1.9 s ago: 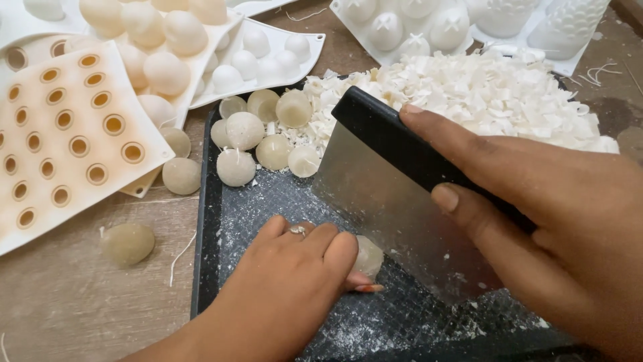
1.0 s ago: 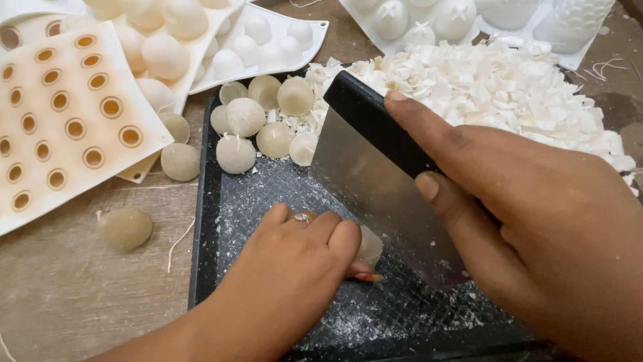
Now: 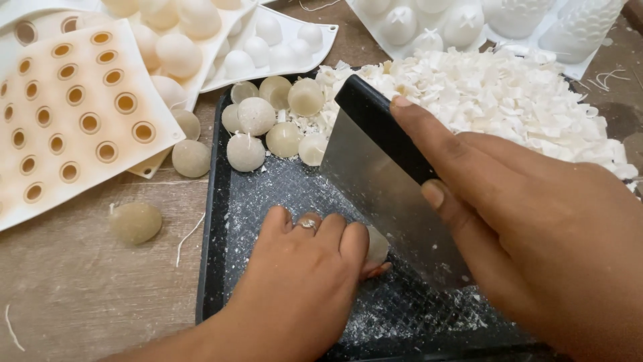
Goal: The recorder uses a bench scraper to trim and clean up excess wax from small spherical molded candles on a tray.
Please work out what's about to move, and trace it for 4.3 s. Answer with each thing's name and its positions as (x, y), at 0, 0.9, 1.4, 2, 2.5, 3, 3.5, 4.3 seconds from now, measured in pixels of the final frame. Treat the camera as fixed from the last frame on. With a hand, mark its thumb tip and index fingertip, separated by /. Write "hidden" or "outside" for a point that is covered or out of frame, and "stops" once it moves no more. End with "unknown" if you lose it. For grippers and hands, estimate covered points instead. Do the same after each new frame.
steel bench scraper with black handle: (400, 183) (407, 189) (515, 119) (488, 150) (554, 95) (527, 185) (481, 209) (527, 249)
translucent round candle with rough wax rim: (375, 247) (377, 249) (377, 251) (377, 255) (379, 258) (377, 243) (388, 231) (407, 229)
left hand: (367, 267)/(341, 258) (372, 272)/(345, 262) (375, 277)/(345, 265) (380, 279)/(345, 268) (379, 282)/(346, 271) (383, 268)/(349, 242) (399, 260)/(359, 232) (420, 271)/(372, 230)
right hand: (438, 197)/(408, 102) (436, 194)/(413, 105) (558, 104)/(549, 21) (509, 122)/(492, 73) (602, 63)/(578, 6) (537, 159)/(519, 104) (497, 209)/(470, 149) (560, 301)/(522, 192)

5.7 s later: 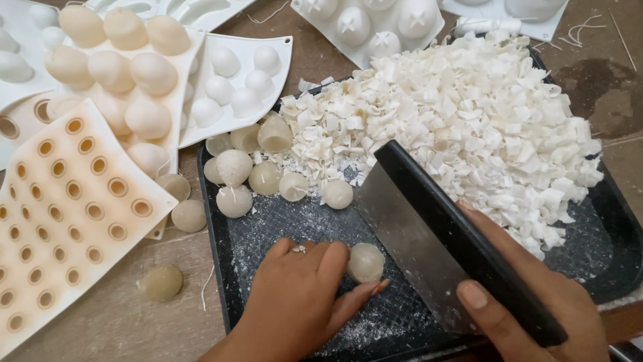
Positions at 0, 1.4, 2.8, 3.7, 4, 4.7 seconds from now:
steel bench scraper with black handle: (442, 241) (423, 235) (415, 230) (439, 228) (444, 228) (423, 226)
right hand: (463, 276)/(473, 217) (458, 278)/(455, 224) (445, 272)/(449, 214) (472, 266)/(489, 212) (478, 269)/(497, 216) (451, 261)/(462, 205)

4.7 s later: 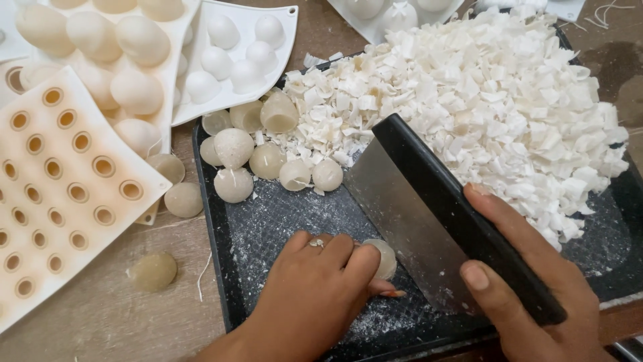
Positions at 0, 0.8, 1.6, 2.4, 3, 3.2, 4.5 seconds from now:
steel bench scraper with black handle: (440, 221) (477, 205) (457, 220) (463, 215) (454, 216) (447, 215) (458, 215)
right hand: (471, 259)/(482, 200) (513, 256)/(548, 197) (496, 269)/(515, 208) (497, 261)/(523, 200) (488, 260)/(510, 195) (480, 258)/(496, 191) (491, 259)/(525, 201)

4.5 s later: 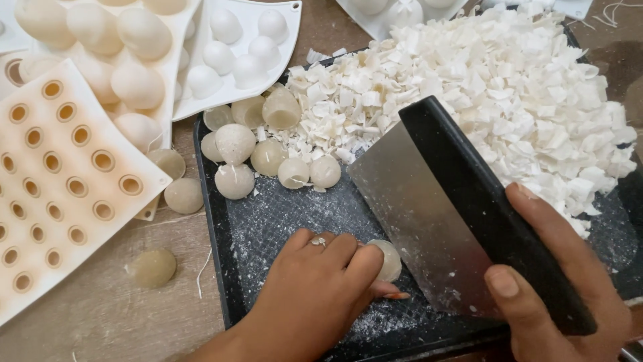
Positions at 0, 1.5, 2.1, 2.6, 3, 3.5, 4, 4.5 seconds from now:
steel bench scraper with black handle: (460, 216) (450, 220) (482, 205) (465, 218) (460, 212) (450, 212) (443, 213) (439, 211)
left hand: (395, 296)/(358, 277) (396, 298)/(360, 277) (382, 296)/(376, 249) (385, 297)/(364, 265) (382, 290)/(371, 254) stops
right hand: (492, 261)/(527, 203) (478, 260)/(500, 198) (515, 254)/(556, 191) (497, 264)/(526, 202) (490, 252)/(513, 187) (474, 259)/(499, 195) (472, 262)/(485, 196) (463, 257)/(478, 195)

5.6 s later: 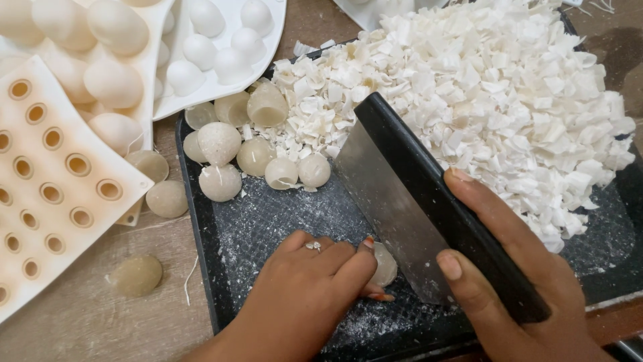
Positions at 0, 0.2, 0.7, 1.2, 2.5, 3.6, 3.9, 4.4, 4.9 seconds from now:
steel bench scraper with black handle: (427, 206) (426, 207) (413, 203) (393, 202) (462, 248) (490, 202) (559, 179) (491, 209) (518, 176)
translucent round candle with rough wax rim: (383, 264) (382, 265) (382, 270) (383, 275) (380, 283) (381, 285) (373, 289) (366, 283) (364, 276)
left hand: (378, 291)/(369, 260) (375, 290)/(367, 267) (376, 296)/(367, 264) (372, 300)/(357, 288) (386, 312)/(357, 290) (382, 311)/(359, 289) (347, 303)/(366, 271) (371, 313)/(344, 279) (367, 305)/(357, 257)
right hand: (450, 254)/(464, 189) (450, 254)/(462, 187) (434, 257)/(440, 181) (414, 252)/(413, 173) (517, 299)/(509, 231) (553, 223)/(557, 154) outside (565, 283)/(525, 176) (558, 242)/(544, 157)

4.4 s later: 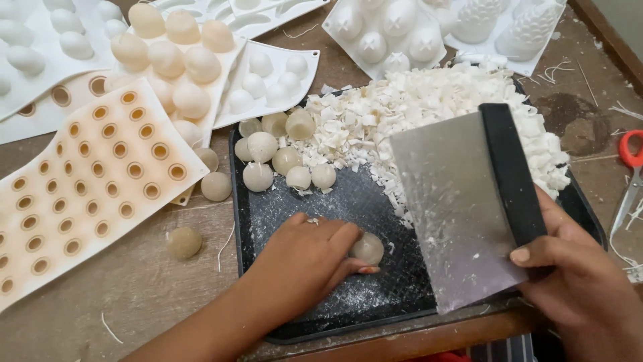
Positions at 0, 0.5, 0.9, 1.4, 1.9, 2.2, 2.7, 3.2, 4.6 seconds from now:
steel bench scraper with black handle: (467, 206) (488, 182) (442, 192) (431, 198) (414, 209) (439, 193) (433, 196) (430, 200) (453, 174)
left hand: (370, 272)/(349, 246) (367, 263)/(361, 226) (358, 252)/(375, 217) (360, 259)/(377, 235) (364, 263)/(368, 243) (369, 266)/(383, 237) (367, 261)/(381, 234) (368, 263)/(378, 242) (364, 262)/(373, 224)
right hand: (523, 260)/(493, 183) (518, 230)/(507, 170) (464, 197)/(454, 168) (448, 196)/(440, 169) (435, 208)/(422, 172) (460, 194)/(454, 164) (450, 196)/(446, 163) (446, 199)/(442, 168) (472, 178)/(468, 155)

